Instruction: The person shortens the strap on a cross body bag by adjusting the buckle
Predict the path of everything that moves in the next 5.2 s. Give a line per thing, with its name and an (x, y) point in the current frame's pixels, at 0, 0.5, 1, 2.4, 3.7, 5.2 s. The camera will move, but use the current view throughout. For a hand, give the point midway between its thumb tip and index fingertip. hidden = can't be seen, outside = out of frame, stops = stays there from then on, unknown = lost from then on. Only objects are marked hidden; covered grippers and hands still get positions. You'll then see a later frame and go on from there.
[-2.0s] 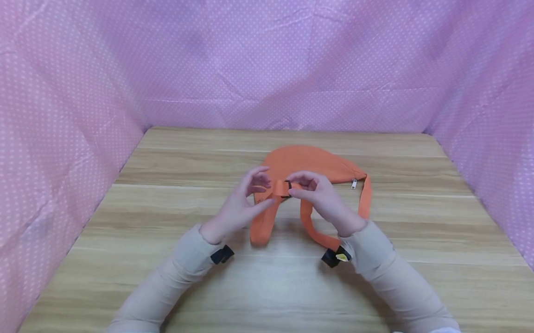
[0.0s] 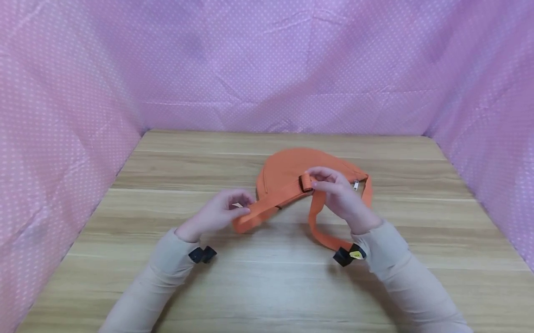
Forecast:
left hand: (250, 210) (238, 206) (269, 191) (277, 196) (276, 198) (282, 207)
right hand: (307, 180) (311, 176) (290, 184) (288, 196) (294, 198) (285, 203)

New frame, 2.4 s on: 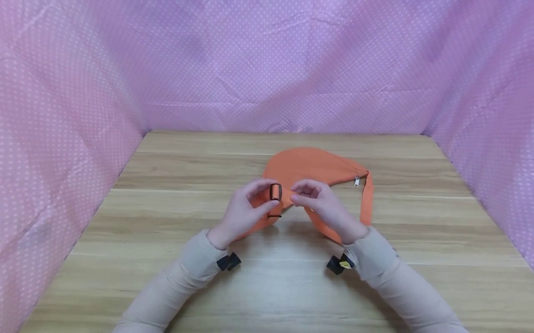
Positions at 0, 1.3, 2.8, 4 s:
left hand: (277, 194) (276, 196) (282, 205) (278, 198)

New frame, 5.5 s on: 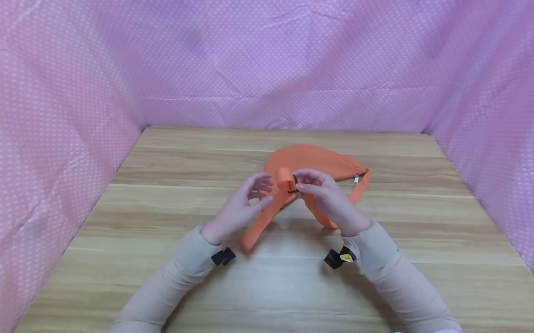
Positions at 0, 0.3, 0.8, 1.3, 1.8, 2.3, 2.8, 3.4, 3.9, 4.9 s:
left hand: (270, 188) (273, 196) (265, 204) (246, 206) (231, 207) (230, 196) (260, 181) (280, 188) (282, 189) (287, 195)
right hand: (294, 181) (298, 177) (301, 175) (306, 174) (312, 176) (309, 180) (284, 182) (283, 184) (293, 186) (293, 197)

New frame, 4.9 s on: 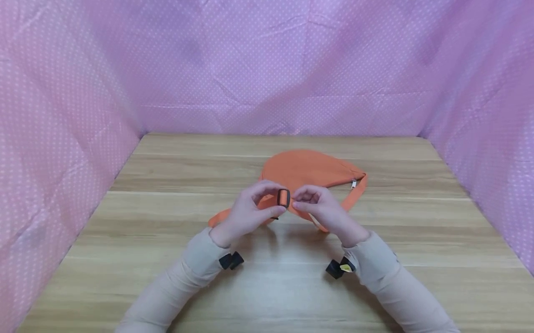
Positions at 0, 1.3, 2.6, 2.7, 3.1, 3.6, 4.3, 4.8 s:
left hand: (285, 202) (283, 207) (282, 209) (281, 207) (280, 204) (280, 202) (285, 190) (285, 190)
right hand: (291, 203) (287, 199) (290, 202) (294, 201) (296, 200) (293, 198) (291, 190) (284, 192)

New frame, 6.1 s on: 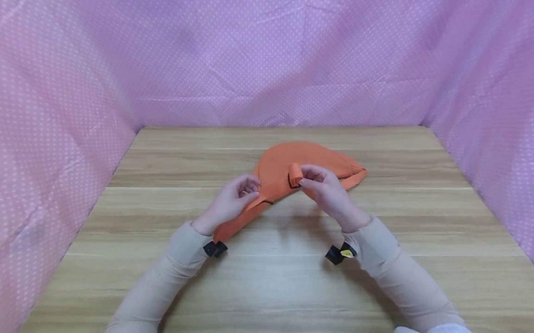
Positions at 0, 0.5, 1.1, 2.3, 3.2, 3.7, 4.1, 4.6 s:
left hand: (258, 192) (249, 201) (232, 198) (277, 192) (279, 191) (281, 192) (285, 193) (280, 192)
right hand: (296, 177) (310, 169) (318, 170) (277, 188) (292, 188) (287, 189) (287, 186) (297, 191)

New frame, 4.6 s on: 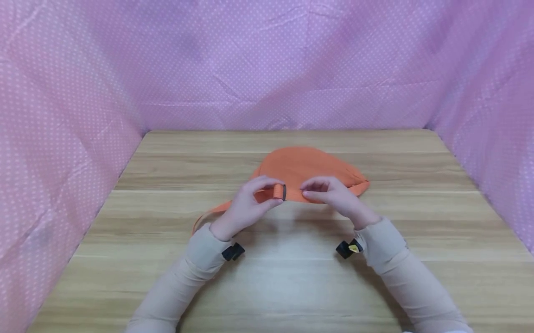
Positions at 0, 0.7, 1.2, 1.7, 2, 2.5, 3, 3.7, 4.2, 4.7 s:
left hand: (283, 195) (282, 196) (283, 199) (288, 203) (290, 207) (289, 204) (288, 202) (286, 201) (286, 201) (267, 198)
right hand: (300, 194) (297, 199) (291, 198) (290, 200) (292, 202) (304, 201) (295, 197) (289, 191) (287, 199) (291, 198)

